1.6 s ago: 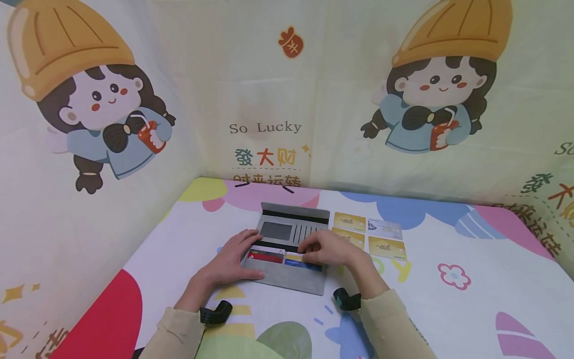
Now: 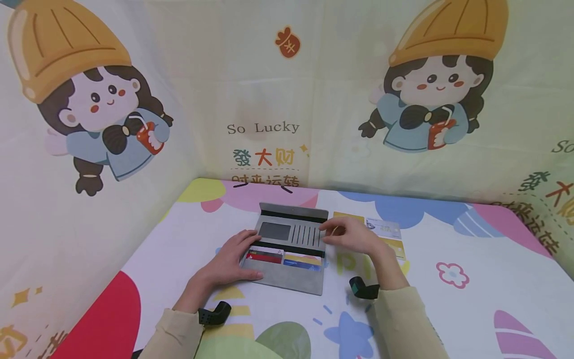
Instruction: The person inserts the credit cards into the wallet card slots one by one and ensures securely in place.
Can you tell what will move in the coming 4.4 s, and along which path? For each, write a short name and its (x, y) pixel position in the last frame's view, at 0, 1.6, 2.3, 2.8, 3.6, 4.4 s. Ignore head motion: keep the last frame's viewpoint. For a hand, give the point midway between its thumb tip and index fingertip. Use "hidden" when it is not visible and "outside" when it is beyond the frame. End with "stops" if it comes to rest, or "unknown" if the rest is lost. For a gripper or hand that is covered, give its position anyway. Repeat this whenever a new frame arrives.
right hand: (322, 238) (342, 235) (343, 240) (342, 238) (345, 230) (348, 230)

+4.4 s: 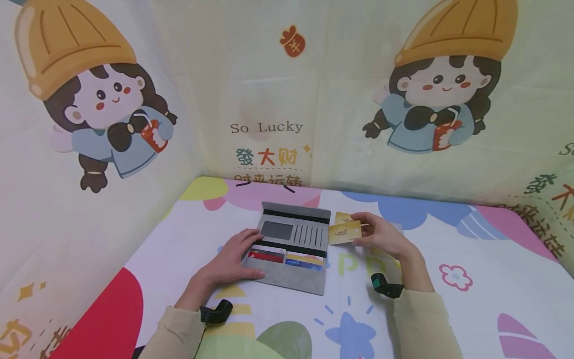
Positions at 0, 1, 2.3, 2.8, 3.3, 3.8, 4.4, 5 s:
gold credit card: (345, 232) (343, 233) (338, 238) (336, 238) (335, 238) (335, 237) (332, 238) (330, 238)
right hand: (352, 231) (352, 234) (347, 241) (342, 242) (347, 242) (349, 242) (342, 242) (340, 242)

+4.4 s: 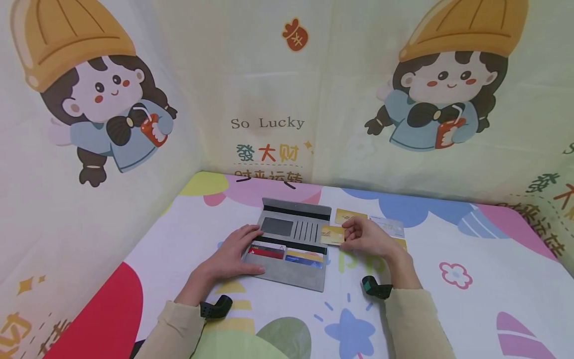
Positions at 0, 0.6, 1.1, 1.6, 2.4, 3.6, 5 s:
right hand: (343, 239) (340, 239) (335, 238) (331, 238) (326, 237) (325, 237) (333, 233)

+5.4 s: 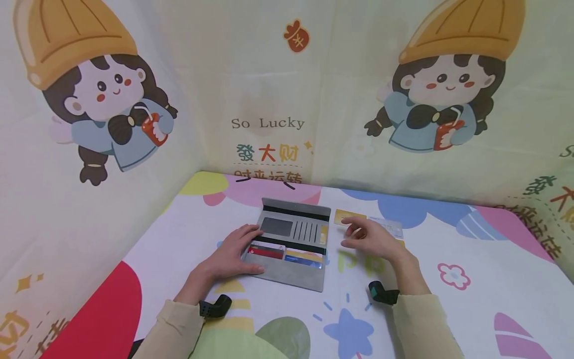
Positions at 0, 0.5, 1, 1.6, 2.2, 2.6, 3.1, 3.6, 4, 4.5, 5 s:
right hand: (343, 236) (357, 239) (373, 240) (387, 245) (401, 247) (399, 250) (399, 251) (399, 251) (397, 249) (396, 247) (392, 246)

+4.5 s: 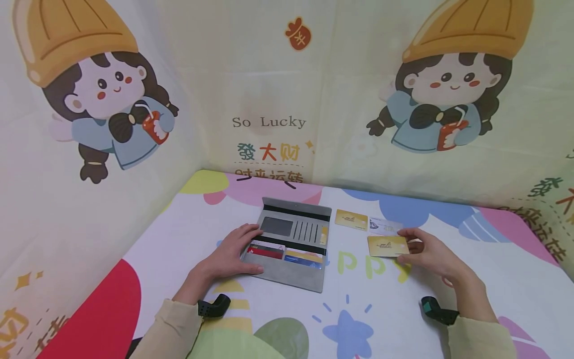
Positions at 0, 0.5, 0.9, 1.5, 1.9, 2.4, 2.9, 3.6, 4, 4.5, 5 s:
gold credit card: (387, 246) (384, 246) (374, 242) (362, 237) (354, 234) (341, 233) (334, 232) (332, 233) stops
right hand: (397, 249) (394, 248) (385, 243) (373, 237) (364, 235) (352, 233) (344, 234) (342, 236) stops

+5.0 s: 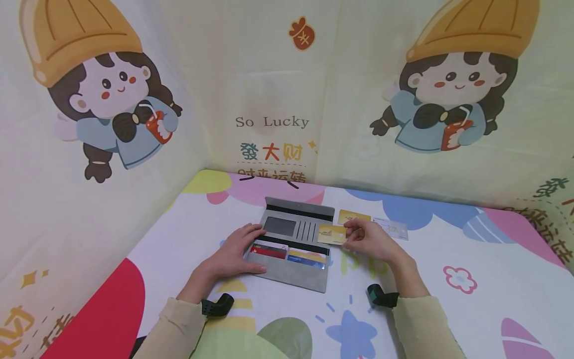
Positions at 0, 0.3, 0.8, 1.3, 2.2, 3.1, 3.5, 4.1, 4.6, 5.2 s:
right hand: (344, 239) (338, 239) (330, 238) (326, 238) (323, 238) (329, 236) (341, 234) (364, 230) (378, 227) (392, 224)

